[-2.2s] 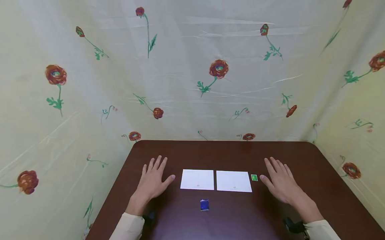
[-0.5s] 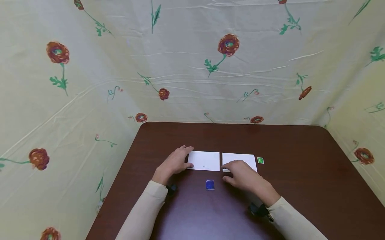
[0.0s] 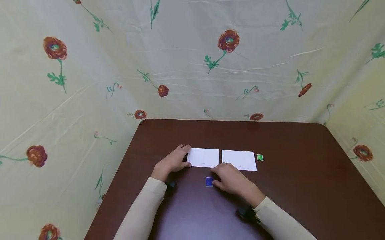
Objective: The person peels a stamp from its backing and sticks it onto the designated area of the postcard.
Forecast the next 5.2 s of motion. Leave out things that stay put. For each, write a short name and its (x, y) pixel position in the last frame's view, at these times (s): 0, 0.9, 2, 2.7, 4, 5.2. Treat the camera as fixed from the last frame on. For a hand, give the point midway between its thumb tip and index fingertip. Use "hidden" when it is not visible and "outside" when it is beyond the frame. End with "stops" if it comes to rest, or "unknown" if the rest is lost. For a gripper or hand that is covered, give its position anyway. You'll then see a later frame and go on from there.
blue stamp: (209, 181) (210, 181) (211, 173) (213, 164) (216, 161) (217, 152)
left hand: (186, 155) (185, 156) (185, 156) (185, 155) (204, 153) (207, 149)
right hand: (206, 178) (204, 178) (207, 170) (209, 163) (212, 158) (212, 152)

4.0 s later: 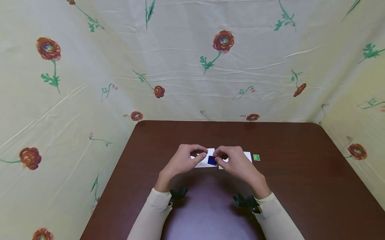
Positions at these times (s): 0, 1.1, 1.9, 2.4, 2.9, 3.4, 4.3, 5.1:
blue stamp: (212, 161) (213, 152) (210, 148) (210, 148) (212, 147) (207, 142) (205, 140) (208, 143)
white stamp backing paper: hidden hidden hidden hidden (216, 147) (222, 146) (204, 191) (208, 196)
left hand: (200, 153) (203, 149) (205, 149) (206, 150) (205, 151) (200, 146) (198, 145) (201, 147)
right hand: (208, 159) (208, 152) (207, 150) (207, 150) (213, 146) (221, 145) (202, 185) (208, 155)

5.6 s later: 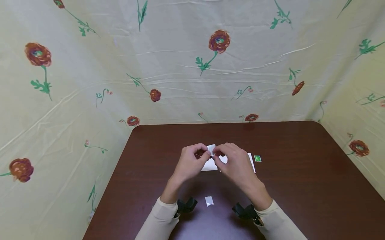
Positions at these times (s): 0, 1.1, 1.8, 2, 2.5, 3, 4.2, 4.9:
left hand: (204, 153) (202, 148) (202, 145) (202, 148) (201, 152) (202, 153) stops
right hand: (208, 155) (211, 147) (208, 144) (207, 146) (208, 150) (208, 152) unknown

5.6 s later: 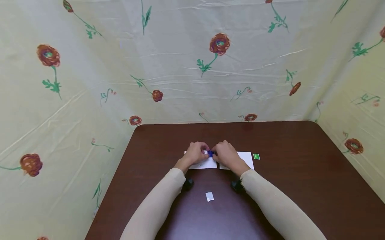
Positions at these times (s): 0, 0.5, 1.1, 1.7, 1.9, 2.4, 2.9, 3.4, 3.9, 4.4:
green stamp: (256, 157) (256, 157) (256, 157) (256, 157) (256, 156) (257, 156) (258, 156) (255, 157) (247, 158) (238, 163)
left hand: (203, 152) (202, 152) (205, 153) (208, 155) (208, 156) (214, 156) (216, 159) (216, 158) (216, 156) (228, 157)
right hand: (207, 154) (213, 150) (248, 153) (252, 155) (251, 155) (252, 155) (253, 154) (251, 155) (243, 157) (233, 161)

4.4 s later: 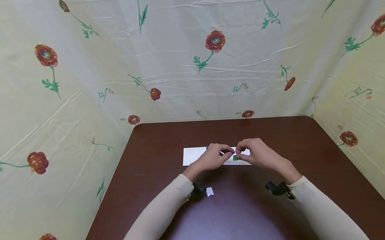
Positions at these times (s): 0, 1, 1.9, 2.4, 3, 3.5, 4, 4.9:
white stamp backing paper: hidden (232, 156) (233, 163) (235, 161) (238, 185) (239, 189) stops
left hand: (226, 153) (224, 157) (226, 163) (224, 164) (221, 160) (222, 161) (226, 164) (227, 158)
right hand: (231, 156) (231, 155) (226, 161) (231, 161) (232, 182) (230, 172) (229, 164) (232, 160)

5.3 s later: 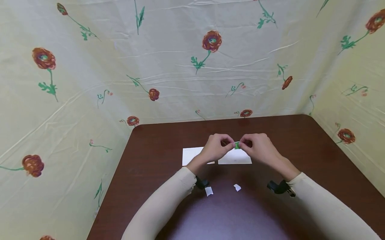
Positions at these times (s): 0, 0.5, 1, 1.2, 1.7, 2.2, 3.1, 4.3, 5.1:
green stamp: (237, 145) (240, 141) (243, 144) (243, 146) (244, 147) stops
left hand: (229, 145) (231, 141) (234, 144) (234, 145) (235, 147) (235, 147) stops
right hand: (234, 145) (237, 141) (239, 144) (240, 145) (241, 147) stops

